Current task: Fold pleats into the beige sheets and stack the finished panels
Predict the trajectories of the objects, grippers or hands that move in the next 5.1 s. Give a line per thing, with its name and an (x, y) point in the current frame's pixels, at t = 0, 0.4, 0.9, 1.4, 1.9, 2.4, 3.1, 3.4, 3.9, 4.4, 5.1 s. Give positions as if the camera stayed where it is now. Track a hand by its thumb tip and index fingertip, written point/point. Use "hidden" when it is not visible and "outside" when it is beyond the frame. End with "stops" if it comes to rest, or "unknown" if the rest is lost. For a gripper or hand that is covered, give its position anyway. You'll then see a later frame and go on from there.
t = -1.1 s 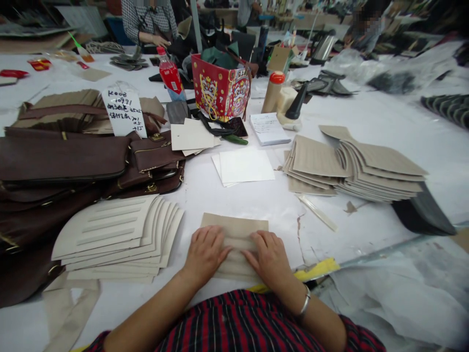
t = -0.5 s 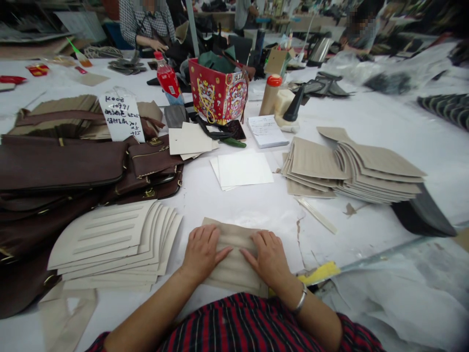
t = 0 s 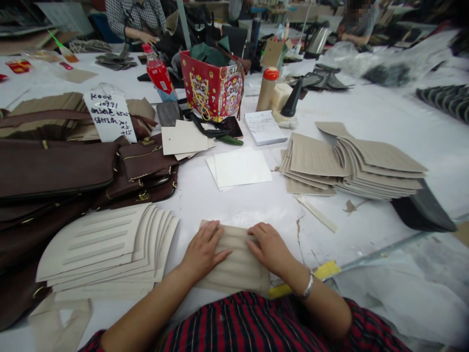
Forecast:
beige sheet: (234, 257) (236, 257) (224, 261) (225, 259) (231, 261) (229, 265) (235, 263) (230, 265) (225, 264) (227, 259) (223, 259)
left hand: (229, 250)/(225, 229) (224, 250)/(220, 225) (209, 229)/(212, 222) (212, 226)/(213, 224) (215, 242)/(225, 234) (225, 245)/(232, 234) (220, 258)/(218, 233) (216, 254)/(218, 233) (198, 314)/(208, 289) (242, 279)/(240, 250) (269, 265)/(267, 244)
right hand: (251, 241)/(249, 234) (272, 252)/(260, 234) (230, 249)/(219, 236) (224, 247)/(215, 233) (256, 237)/(244, 233) (249, 239)/(235, 235) (269, 271)/(261, 253) (248, 286)/(240, 266) (222, 264)/(221, 241) (264, 271)/(259, 253) (266, 236)/(268, 237)

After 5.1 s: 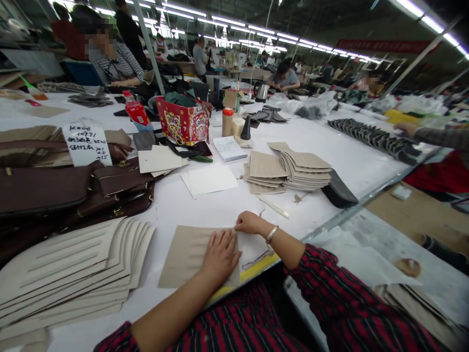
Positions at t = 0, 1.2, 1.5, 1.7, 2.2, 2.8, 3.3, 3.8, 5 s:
beige sheet: (199, 256) (200, 247) (197, 249) (201, 237) (204, 234) (204, 233) (204, 232) (203, 231) (201, 235)
flat cream creasing stick: (273, 206) (267, 203) (306, 234) (295, 235) (253, 224) (245, 225) (237, 226) (236, 226) (229, 206)
left hand: (239, 252)/(237, 235) (238, 248)/(239, 231) (229, 257)/(231, 242) (220, 256)/(232, 244) (227, 256)/(236, 245) (233, 250)/(237, 244) (233, 252)/(239, 246) (233, 253)/(241, 244) (212, 263)/(214, 243)
right hand: (236, 229)/(239, 231) (275, 210)/(273, 207) (304, 222)/(293, 224) (289, 226)/(280, 230) (245, 226)/(243, 227) (247, 234)/(249, 241) (242, 239)/(244, 242) (242, 236)/(245, 237) (215, 210)/(217, 218)

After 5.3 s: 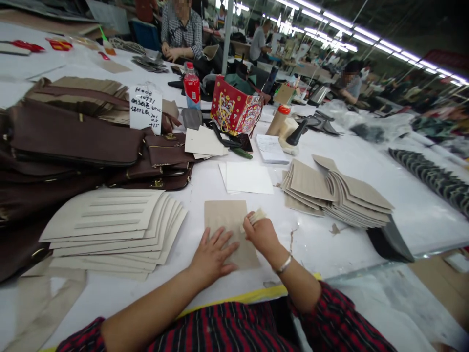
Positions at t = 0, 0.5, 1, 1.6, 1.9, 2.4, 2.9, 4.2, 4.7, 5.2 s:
flat cream creasing stick: (255, 218) (254, 226) (257, 253) (246, 224) (251, 239) (241, 248) (237, 252) (211, 209) (224, 264) (213, 205)
left hand: (236, 268)/(239, 245) (227, 271)/(227, 237) (226, 272)/(225, 236) (222, 273)/(220, 232) (218, 275)/(218, 231) (218, 275)/(215, 228) (216, 275)/(212, 229) (212, 282)/(216, 277) (213, 277)/(204, 266) (224, 281)/(228, 256)
right hand: (244, 219)/(243, 225) (244, 223)/(244, 231) (241, 241)/(239, 244) (235, 224)/(234, 229) (234, 234)/(232, 242) (229, 241)/(228, 247) (223, 248)/(222, 257) (201, 211)/(204, 224) (212, 263)/(211, 268) (205, 216)/(205, 214)

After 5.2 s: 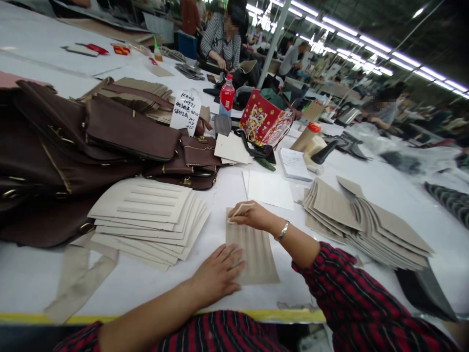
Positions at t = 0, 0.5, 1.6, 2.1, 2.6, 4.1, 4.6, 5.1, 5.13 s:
beige sheet: (251, 246) (242, 254) (236, 262) (269, 244) (340, 191) stops
flat cream creasing stick: (241, 210) (279, 215) (305, 248) stops
off-white ribbed panel: (141, 200) (141, 200) (141, 200) (141, 200) (143, 201) (241, 255) stops
beige sheet: (270, 190) (270, 190) (270, 190) (270, 190) (270, 190) (253, 196) (255, 201) (291, 189) (289, 198)
left hand: (242, 289)/(247, 264) (241, 284)/(248, 260) (243, 233)/(244, 225) (253, 218)/(251, 216) (166, 234)/(165, 205) (264, 204)/(260, 193) (256, 220)/(258, 215) (296, 207)/(291, 192) (298, 213)/(291, 197)
right hand: (232, 220)/(232, 218) (276, 224)/(278, 220) (278, 264)/(285, 246) (334, 266)/(330, 251) unknown

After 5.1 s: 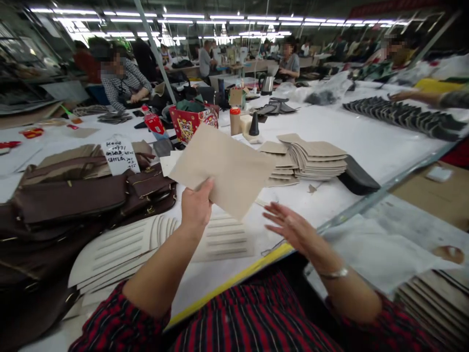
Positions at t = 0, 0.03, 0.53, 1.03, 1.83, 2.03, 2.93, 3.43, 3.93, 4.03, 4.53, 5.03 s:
beige sheet: (224, 170) (225, 177) (233, 233) (202, 210) (216, 219) (216, 222) (216, 223) (220, 222) (222, 222) (222, 222) (217, 224) (217, 225)
left hand: (213, 183)/(211, 174) (214, 186)/(211, 178) (214, 238)/(214, 227) (155, 229)/(186, 218) (200, 236)/(197, 229) (201, 237)/(198, 231) (204, 238)/(199, 233) (203, 238)/(201, 238) (203, 241)/(201, 242) (203, 241)/(201, 242) (203, 246)/(204, 232) (248, 246)/(253, 240)
right hand: (292, 212)/(278, 203) (279, 214)/(263, 206) (256, 207)/(250, 205) (227, 205)/(222, 201) (245, 229)/(247, 231) (246, 230)/(252, 231) (249, 231)/(252, 232) (248, 231)/(252, 233) (247, 232)/(252, 233) (247, 232)/(253, 233) (248, 231)/(252, 234) (248, 226)/(251, 228)

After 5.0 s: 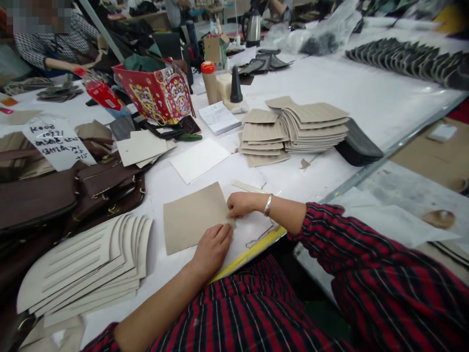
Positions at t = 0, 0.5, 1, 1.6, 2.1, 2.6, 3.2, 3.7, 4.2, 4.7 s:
left hand: (230, 240)/(236, 231) (232, 226)/(231, 226) (230, 224)/(229, 222) (188, 235)/(195, 221) (187, 260)/(197, 244) (201, 238)/(203, 233) (205, 233)/(200, 226) (196, 224)/(192, 221) (193, 216)/(189, 212) (198, 212)/(198, 201)
right hand: (230, 217)/(234, 217) (230, 209)/(231, 208) (226, 192)/(226, 194) (224, 204)/(218, 199) (218, 245)/(206, 240) (211, 232)/(204, 230) (209, 229)/(207, 223) (208, 221)/(208, 215) (207, 213)/(209, 206) (202, 205)/(197, 201)

